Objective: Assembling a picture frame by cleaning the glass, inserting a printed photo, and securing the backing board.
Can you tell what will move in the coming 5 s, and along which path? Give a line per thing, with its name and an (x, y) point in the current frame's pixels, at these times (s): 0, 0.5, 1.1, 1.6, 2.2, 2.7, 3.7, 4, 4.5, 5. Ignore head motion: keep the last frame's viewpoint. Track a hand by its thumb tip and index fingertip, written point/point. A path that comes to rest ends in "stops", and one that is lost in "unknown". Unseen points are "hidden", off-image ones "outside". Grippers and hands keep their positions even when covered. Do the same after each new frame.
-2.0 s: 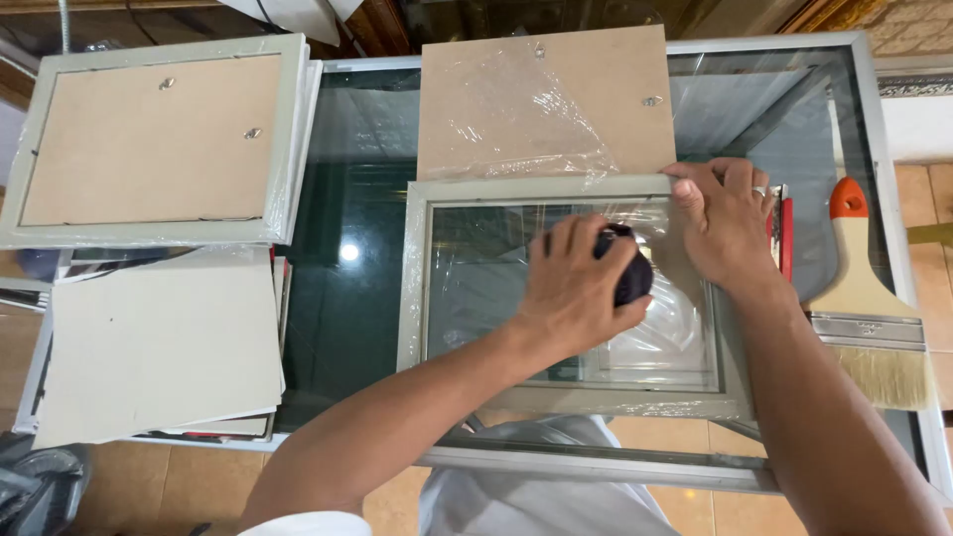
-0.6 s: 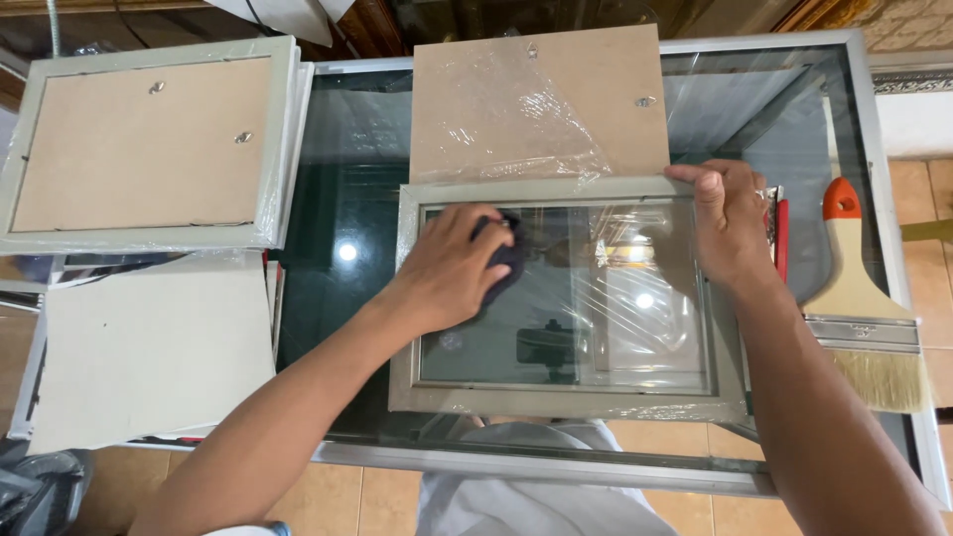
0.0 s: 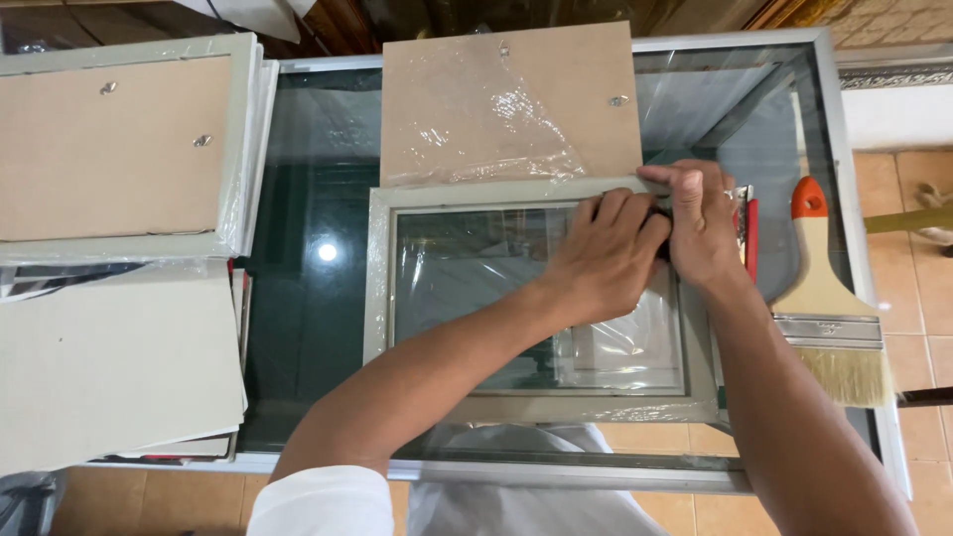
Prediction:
dark navy cleaning cloth: (660, 235) (471, 257) (654, 240) (470, 297) (664, 267) (459, 343) (500, 333) (514, 304) (629, 282) (522, 262)
left hand: (657, 263)/(658, 235) (485, 293)/(474, 259) (664, 279)/(653, 248) (480, 331)/(466, 281) (667, 298)/(658, 258) (455, 381)/(457, 343) (489, 375)/(499, 340) (515, 343)/(516, 309) (623, 318)/(631, 280) (522, 295)/(523, 259)
right hand: (690, 173)/(650, 172) (674, 175)/(657, 169) (684, 175)/(650, 172) (673, 175)/(650, 172) (685, 166)/(659, 170) (670, 175)/(648, 173) (676, 171)/(653, 172) (687, 164)/(653, 170) stops

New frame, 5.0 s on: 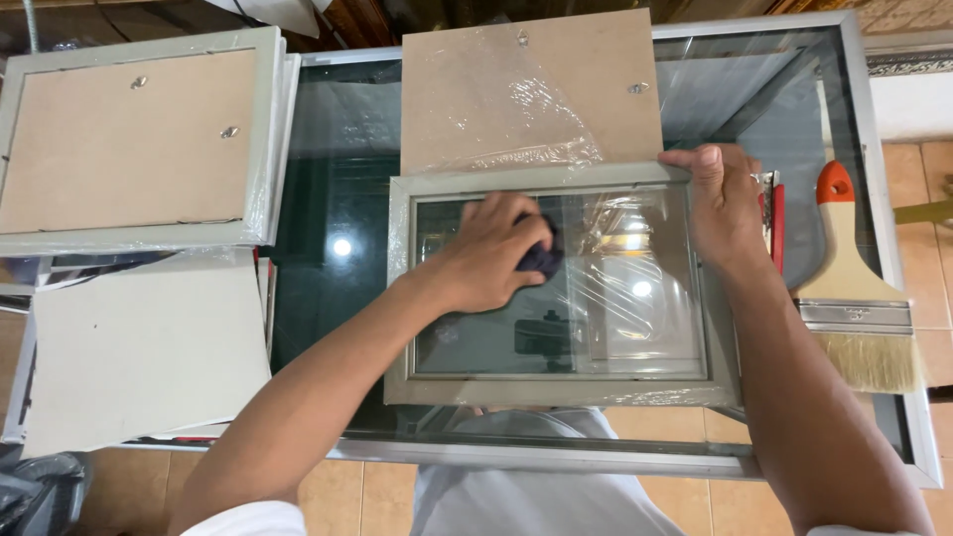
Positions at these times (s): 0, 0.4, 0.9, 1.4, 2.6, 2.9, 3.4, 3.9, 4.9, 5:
dark navy cleaning cloth: (539, 250) (677, 237) (453, 235) (436, 239) (489, 255) (474, 279) (505, 260) (467, 286) (452, 302) (451, 302)
left hand: (539, 283)/(540, 247) (673, 268)/(684, 215) (473, 259)/(438, 201) (381, 228)/(385, 194) (436, 263)/(417, 238) (463, 287)/(462, 260) (456, 290)/(434, 232) (470, 290)/(462, 257) (471, 315)/(402, 217) (454, 303)/(414, 218)
right hand: (709, 147)/(670, 157) (711, 147)/(674, 159) (670, 168)/(664, 159) (488, 280)/(444, 219) (518, 274)/(519, 249) (477, 302)/(490, 238) (507, 288)/(531, 243) (472, 340)/(481, 254) (485, 320)/(466, 274) (486, 320)/(470, 280)

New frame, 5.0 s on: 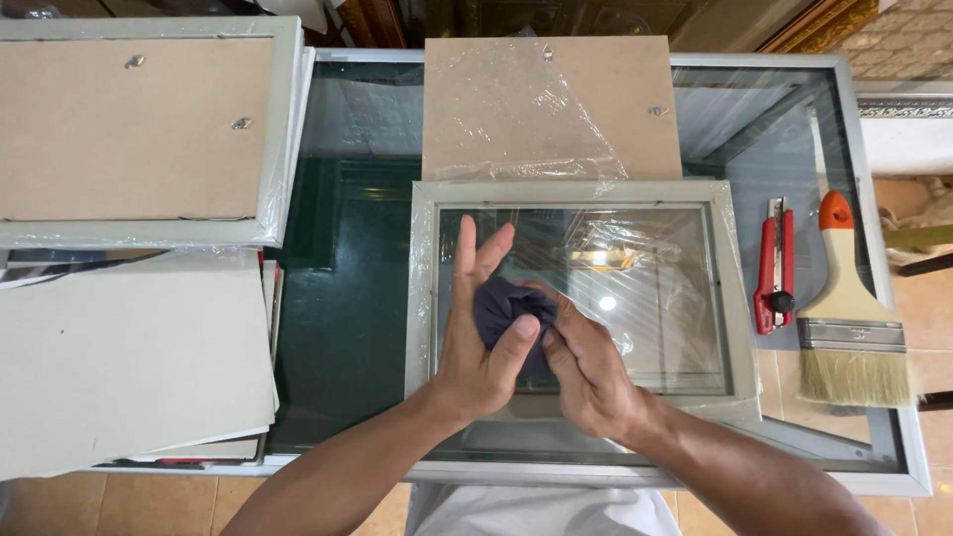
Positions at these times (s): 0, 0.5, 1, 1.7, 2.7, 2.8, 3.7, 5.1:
dark navy cleaning cloth: (512, 317) (583, 281) (708, 225) (611, 220) (667, 311) (717, 317) (611, 276) (670, 230)
left hand: (531, 319)/(475, 227) (490, 261)/(507, 201) (430, 225)/(416, 181) (435, 200)/(422, 192) (436, 192)/(430, 182) (442, 195)/(432, 184) stops
right hand: (546, 336)/(525, 294) (615, 256)/(587, 273) (738, 211)/(731, 163) (602, 215)/(622, 209) (661, 313)/(673, 288) (696, 318)/(719, 287) (602, 290)/(629, 267) (675, 241)/(691, 216)

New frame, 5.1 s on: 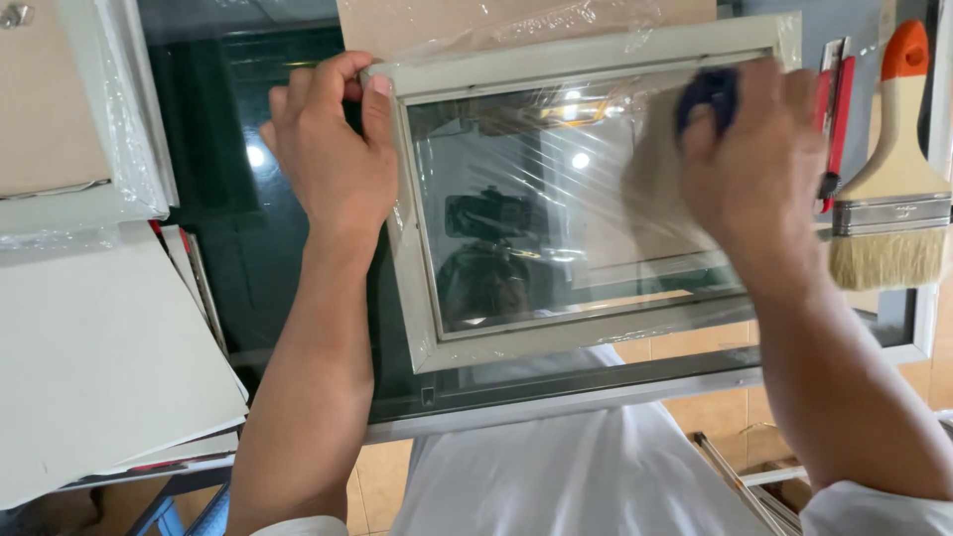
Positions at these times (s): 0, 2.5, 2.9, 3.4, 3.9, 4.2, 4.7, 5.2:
dark navy cleaning cloth: (707, 104) (733, 236) (429, 224) (688, 157) (638, 118) (742, 150) (524, 252) (757, 196)
left hand: (384, 82)/(370, 62) (399, 102)/(374, 94) (392, 99)/(366, 88) (389, 94)/(361, 88) (392, 90)/(363, 76) (388, 88)/(366, 70) (383, 77)/(346, 64) (398, 82)/(367, 70)
right hand: (713, 121)/(740, 82) (718, 262)/(719, 227) (447, 256)/(441, 235) (686, 165)/(710, 135) (640, 131)/(654, 96) (738, 161)/(761, 116) (522, 288)/(518, 262) (739, 196)/(766, 174)

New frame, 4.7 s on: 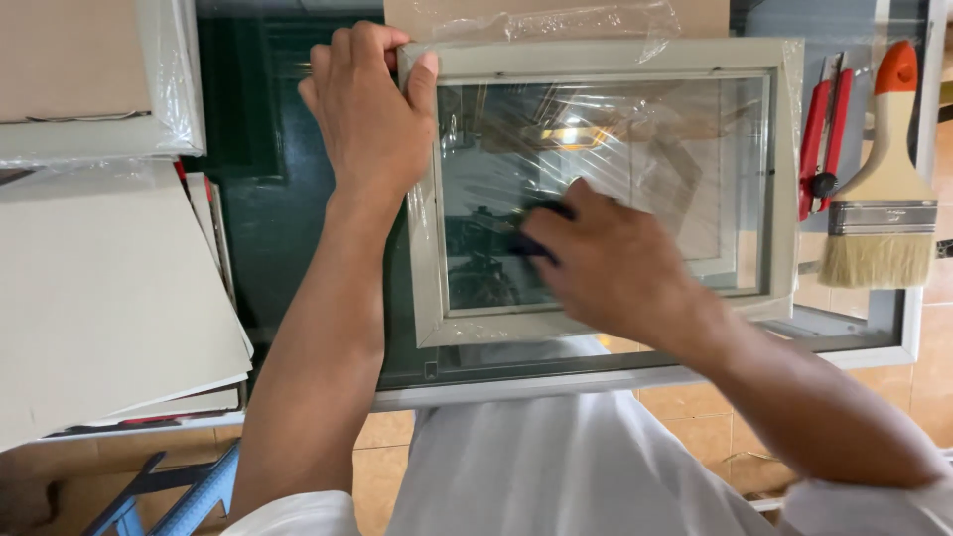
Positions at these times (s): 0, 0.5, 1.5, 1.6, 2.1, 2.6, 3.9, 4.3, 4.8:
dark navy cleaning cloth: (542, 229) (761, 201) (465, 190) (455, 120) (735, 123) (527, 144) (527, 189) (724, 197) (534, 222)
left hand: (432, 60)/(401, 45) (444, 67)/(419, 52) stops
right hand: (537, 263)/(536, 237) (744, 201)/(770, 182) (467, 210)/(472, 184) (458, 135)/(465, 115) (727, 123)/(754, 99) (531, 164)/(557, 124) (531, 207)/(547, 177) (716, 214)/(755, 187) (537, 242)/(553, 206)

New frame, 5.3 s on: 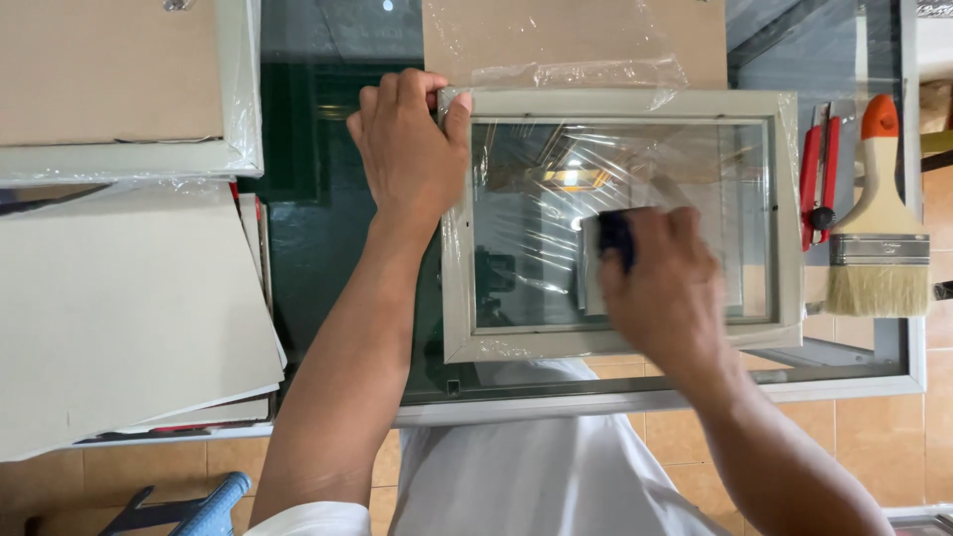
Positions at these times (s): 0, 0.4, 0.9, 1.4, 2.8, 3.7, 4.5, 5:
dark navy cleaning cloth: (615, 238) (482, 174) (733, 150) (572, 233) (766, 189) (720, 150) (760, 156) (538, 160)
right hand: (611, 254)/(632, 221) (491, 194)/(495, 162) (733, 164)/(752, 131) (576, 257)/(588, 231) (763, 197)/(788, 175) (718, 158)/(754, 132) (760, 166)/(791, 143) (544, 177)/(558, 140)

